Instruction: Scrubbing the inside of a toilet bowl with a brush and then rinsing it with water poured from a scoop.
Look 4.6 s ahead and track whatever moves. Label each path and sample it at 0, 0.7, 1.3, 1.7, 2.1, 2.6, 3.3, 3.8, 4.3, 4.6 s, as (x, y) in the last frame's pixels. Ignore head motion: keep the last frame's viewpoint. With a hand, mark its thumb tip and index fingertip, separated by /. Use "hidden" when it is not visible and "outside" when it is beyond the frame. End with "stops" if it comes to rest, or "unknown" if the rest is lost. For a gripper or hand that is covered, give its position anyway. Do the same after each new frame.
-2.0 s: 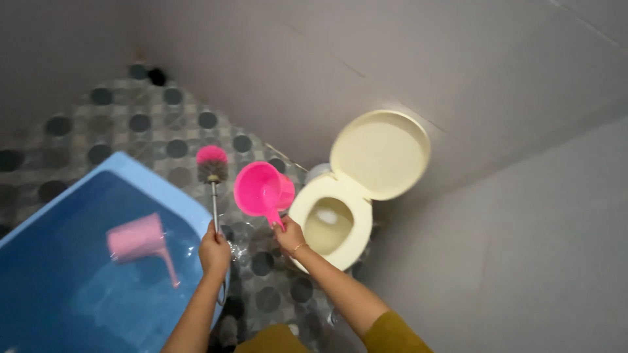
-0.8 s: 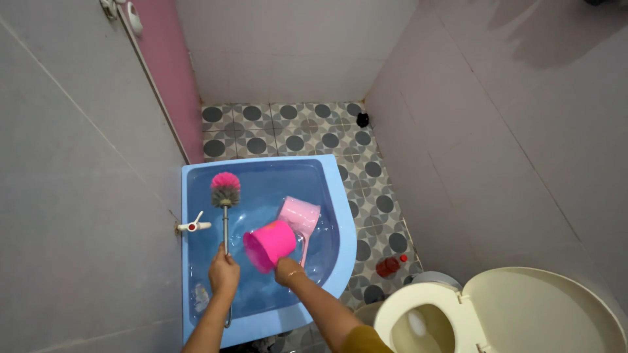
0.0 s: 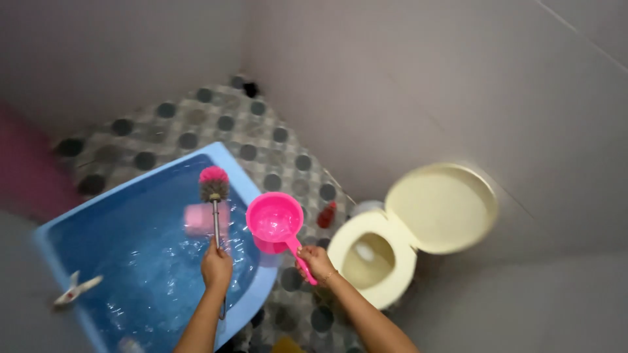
pink and grey toilet brush: (215, 208) (348, 210) (365, 210) (361, 212) (359, 213) (350, 209) (199, 203) (126, 229) (123, 229) (145, 216)
bright pink water scoop: (275, 223) (399, 268) (420, 242) (396, 241) (408, 246) (398, 227) (254, 204) (202, 225) (192, 235) (207, 219)
left hand: (219, 249)/(212, 236) (334, 242)/(333, 235) (352, 238)/(351, 227) (348, 240)/(348, 229) (346, 241)/(345, 230) (336, 241)/(335, 228) (205, 248)/(199, 235) (143, 269)/(133, 259) (141, 267)/(130, 259) (159, 257)/(150, 246)
right hand: (298, 249)/(298, 258) (399, 274)/(398, 274) (401, 242)/(402, 250) (388, 257)/(388, 259) (396, 273)/(394, 271) (387, 263)/(390, 257) (266, 242)/(273, 240) (222, 251)/(222, 248) (209, 247)/(216, 249) (232, 234)/(234, 242)

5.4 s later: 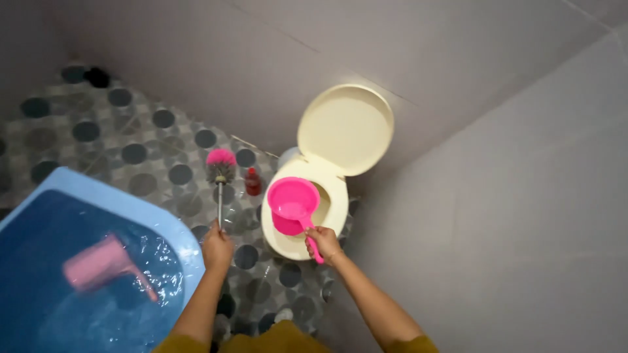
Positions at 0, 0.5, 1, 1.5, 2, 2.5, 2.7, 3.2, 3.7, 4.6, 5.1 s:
pink and grey toilet brush: (220, 189) (282, 176) (282, 173) (268, 175) (260, 186) (265, 189) (269, 192) (283, 185) (303, 176) (145, 224) (56, 313)
bright pink water scoop: (293, 205) (351, 202) (356, 175) (334, 173) (312, 188) (312, 206) (315, 218) (353, 198) (374, 159) (202, 213) (162, 254)
left hand: (221, 231)/(216, 218) (278, 209)/(274, 198) (280, 205)/(275, 195) (268, 208)/(263, 198) (259, 218)/(254, 208) (264, 220)/(259, 208) (267, 221)/(262, 213) (280, 215)/(276, 205) (298, 206)/(295, 198) (168, 265)/(157, 253) (99, 341)/(81, 336)
right hand: (307, 228)/(306, 234) (353, 211)/(352, 212) (345, 182)/(347, 191) (335, 188)/(337, 194) (312, 205)/(312, 203) (311, 225)/(313, 229) (312, 234)/(313, 232) (339, 219)/(341, 215) (365, 195)/(367, 191) (230, 247)/(234, 241) (191, 275)/(190, 271)

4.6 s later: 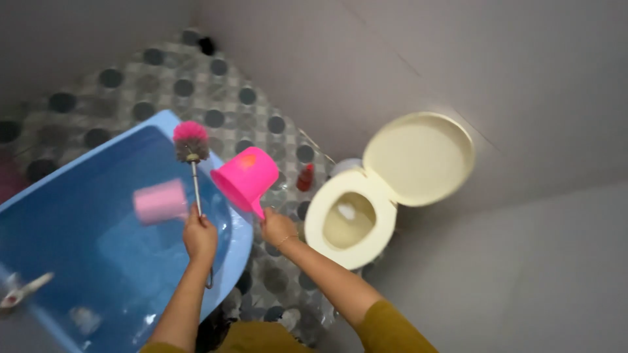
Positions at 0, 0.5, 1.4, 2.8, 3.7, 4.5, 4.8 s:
pink and grey toilet brush: (194, 172) (98, 225) (126, 197) (361, 152) (368, 153) (320, 174) (306, 181)
bright pink water scoop: (246, 178) (197, 204) (190, 193) (445, 148) (446, 174) (390, 200) (365, 190)
left hand: (203, 216)/(196, 201) (124, 263)/(111, 254) (142, 238)/(132, 227) (344, 183)/(345, 170) (353, 182)/(353, 170) (309, 203)/(307, 197) (297, 208)/(295, 202)
right hand: (262, 219)/(266, 215) (216, 232)/(217, 228) (218, 214)/(221, 223) (436, 153)/(436, 155) (441, 171)/(442, 173) (374, 207)/(374, 214) (349, 201)/(352, 209)

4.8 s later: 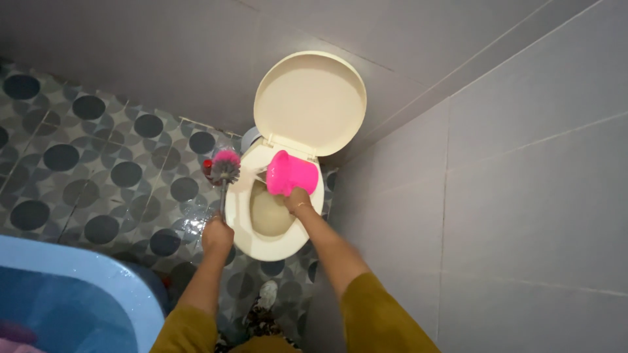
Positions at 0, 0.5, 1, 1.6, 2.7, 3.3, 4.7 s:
pink and grey toilet brush: (224, 189) (223, 205) (242, 204) (245, 190) outside outside (221, 209)
bright pink water scoop: (291, 176) (278, 211) (326, 217) (325, 163) (56, 276) (51, 314) (310, 211)
left hand: (222, 222)/(220, 215) (219, 238)/(217, 229) (237, 233)/(236, 230) (242, 225)/(239, 214) outside outside (221, 246)/(216, 234)
right hand: (278, 193)/(286, 199) (279, 234)/(281, 234) (316, 242)/(317, 238) (319, 207)/(323, 200) (120, 291)/(121, 287) (88, 319)/(96, 315) (317, 222)/(316, 227)

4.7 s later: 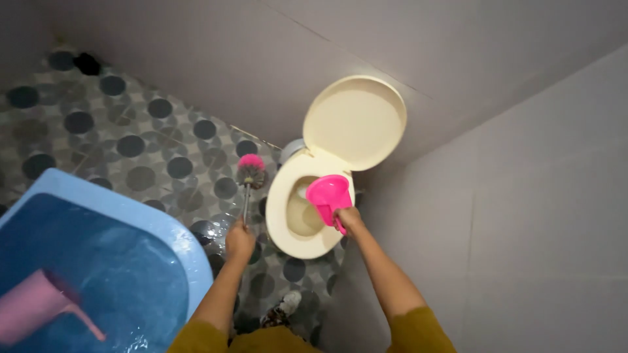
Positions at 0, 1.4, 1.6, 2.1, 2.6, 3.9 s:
pink and grey toilet brush: (247, 192) (269, 192) (260, 189) (149, 202) (4, 286) (84, 222)
bright pink water scoop: (330, 198) (350, 173) (333, 173) (210, 189) (90, 243) (43, 298)
left hand: (246, 226)/(242, 214) (268, 226)/(263, 214) (259, 222)/(254, 211) (163, 247)/(154, 234) (50, 322)/(34, 311) (112, 254)/(102, 241)
right hand: (334, 211)/(333, 215) (348, 212)/(350, 210) (331, 208)/(336, 205) (243, 220)/(241, 222) (149, 264)/(141, 261) (121, 265)/(106, 253)

